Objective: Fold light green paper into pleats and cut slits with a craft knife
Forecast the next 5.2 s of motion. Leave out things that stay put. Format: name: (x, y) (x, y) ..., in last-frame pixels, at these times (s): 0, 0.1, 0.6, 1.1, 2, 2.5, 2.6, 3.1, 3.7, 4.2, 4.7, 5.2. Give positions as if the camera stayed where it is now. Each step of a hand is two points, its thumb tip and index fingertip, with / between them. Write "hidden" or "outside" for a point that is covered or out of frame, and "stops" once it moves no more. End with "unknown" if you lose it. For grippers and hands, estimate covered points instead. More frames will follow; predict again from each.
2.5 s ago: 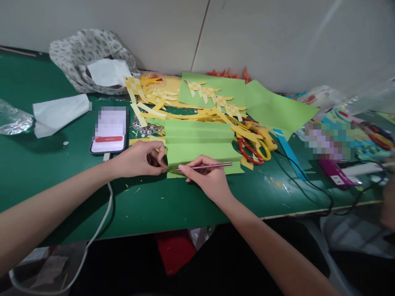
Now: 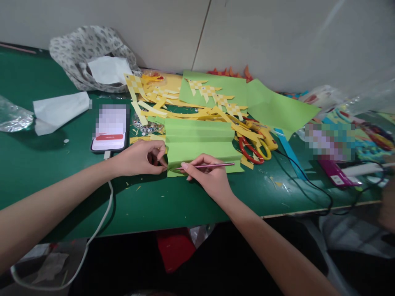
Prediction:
magenta craft knife: (203, 166) (203, 166) (203, 167) (205, 165) (205, 166) (204, 167) (204, 166) (209, 166) (223, 166) (235, 166) (223, 167) (205, 165)
right hand: (182, 164)/(189, 169) (182, 164)/(189, 169) (182, 164)/(189, 170) (183, 163)/(191, 169) (183, 164)/(191, 170) (182, 164)/(189, 170) (182, 164)/(190, 170) (186, 163)/(193, 169) (201, 163)/(209, 168) (214, 162)/(221, 168) (200, 165)/(207, 169) (183, 165)/(190, 169)

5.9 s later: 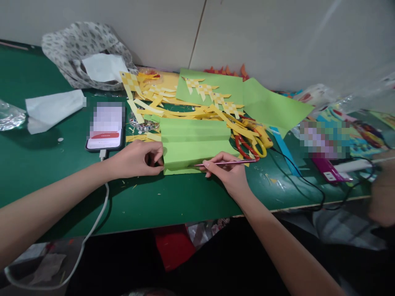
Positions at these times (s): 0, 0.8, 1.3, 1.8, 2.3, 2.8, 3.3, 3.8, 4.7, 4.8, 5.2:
magenta craft knife: (225, 163) (200, 163) (214, 162) (201, 163) (201, 163) (205, 164) (218, 161) (227, 161) stops
right hand: (203, 162)/(210, 165) (179, 163)/(187, 167) (191, 162)/(198, 165) (181, 164)/(187, 167) (181, 164)/(187, 167) (184, 163)/(190, 167) (197, 160)/(205, 165) (204, 161)/(210, 165) (206, 161)/(212, 165) (209, 160)/(215, 164) (207, 163)/(211, 166)

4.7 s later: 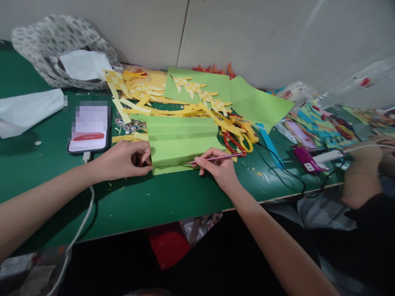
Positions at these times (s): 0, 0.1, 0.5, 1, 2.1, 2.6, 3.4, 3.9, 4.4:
pleated light green paper sheet: (185, 144) (185, 144) (184, 145) (185, 145) (185, 144) (184, 145) (185, 145) (183, 144) (160, 147)
magenta craft knife: (215, 159) (218, 158) (217, 159) (221, 158) (236, 155) (220, 158) (231, 157) (239, 156) (213, 161)
left hand: (149, 167)/(140, 161) (149, 166)/(140, 161) (149, 167)/(140, 162) (149, 167)/(140, 162) (150, 167)/(139, 162) (149, 167)/(140, 161) (150, 167)/(140, 162) (149, 165)/(138, 161) (123, 159)/(112, 152)
right hand: (195, 158)/(201, 162) (197, 157)/(204, 161) (195, 160)/(200, 162) (200, 158)/(206, 162) (218, 154)/(223, 157) (200, 159)/(205, 161) (211, 157)/(217, 160) (217, 153)/(223, 158) (193, 162)/(200, 163)

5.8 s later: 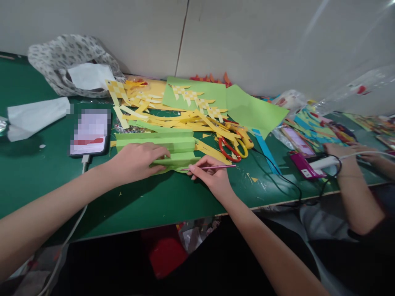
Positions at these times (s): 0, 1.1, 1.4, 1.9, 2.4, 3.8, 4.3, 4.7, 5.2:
pleated light green paper sheet: (157, 153) (156, 158) (156, 162) (159, 152) (160, 152) (159, 152) (160, 151) (158, 148) (158, 147)
magenta craft knife: (208, 168) (211, 170) (210, 169) (211, 173) (211, 173) (220, 170) (228, 173) (201, 178) (195, 171)
left hand: (164, 165)/(167, 158) (157, 172)/(161, 165) (160, 177)/(162, 166) (159, 163)/(163, 158) (171, 194)/(176, 190) (166, 195)/(177, 190) (166, 195)/(176, 190) (168, 191)/(177, 188) (167, 184)/(176, 181)
right hand: (188, 166)/(194, 170) (189, 167)/(195, 171) (189, 167)/(196, 171) (190, 172)/(197, 176) (190, 171)/(197, 175) (200, 167)/(207, 171) (212, 163)/(205, 159) (186, 172)/(188, 171) (176, 167)/(187, 162)

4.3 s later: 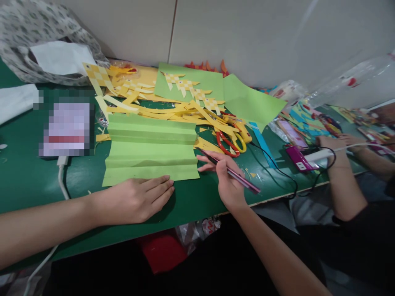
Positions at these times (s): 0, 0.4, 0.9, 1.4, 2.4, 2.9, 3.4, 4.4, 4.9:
pleated light green paper sheet: (152, 148) (151, 145) (151, 143) (151, 145) (150, 149) (149, 153) (145, 152) (149, 143) (149, 143)
magenta craft knife: (230, 172) (200, 177) (193, 169) (201, 164) (204, 158) (208, 150) (215, 146) (205, 151) (197, 158)
left hand: (162, 199)/(173, 191) (164, 195)/(173, 190) (162, 186)/(172, 182) (159, 186)/(170, 180) (163, 174)/(165, 168) (164, 184)/(160, 182) (161, 184)/(173, 182) (161, 186)/(170, 182) (158, 185)/(166, 182)
right hand: (213, 161)/(204, 156) (183, 171)/(186, 170) (172, 166)/(184, 160) (179, 167)/(192, 156) (204, 153)/(200, 155) (217, 145)/(209, 145) (189, 163)/(209, 155) (203, 147)/(204, 144) (181, 160)/(182, 154)

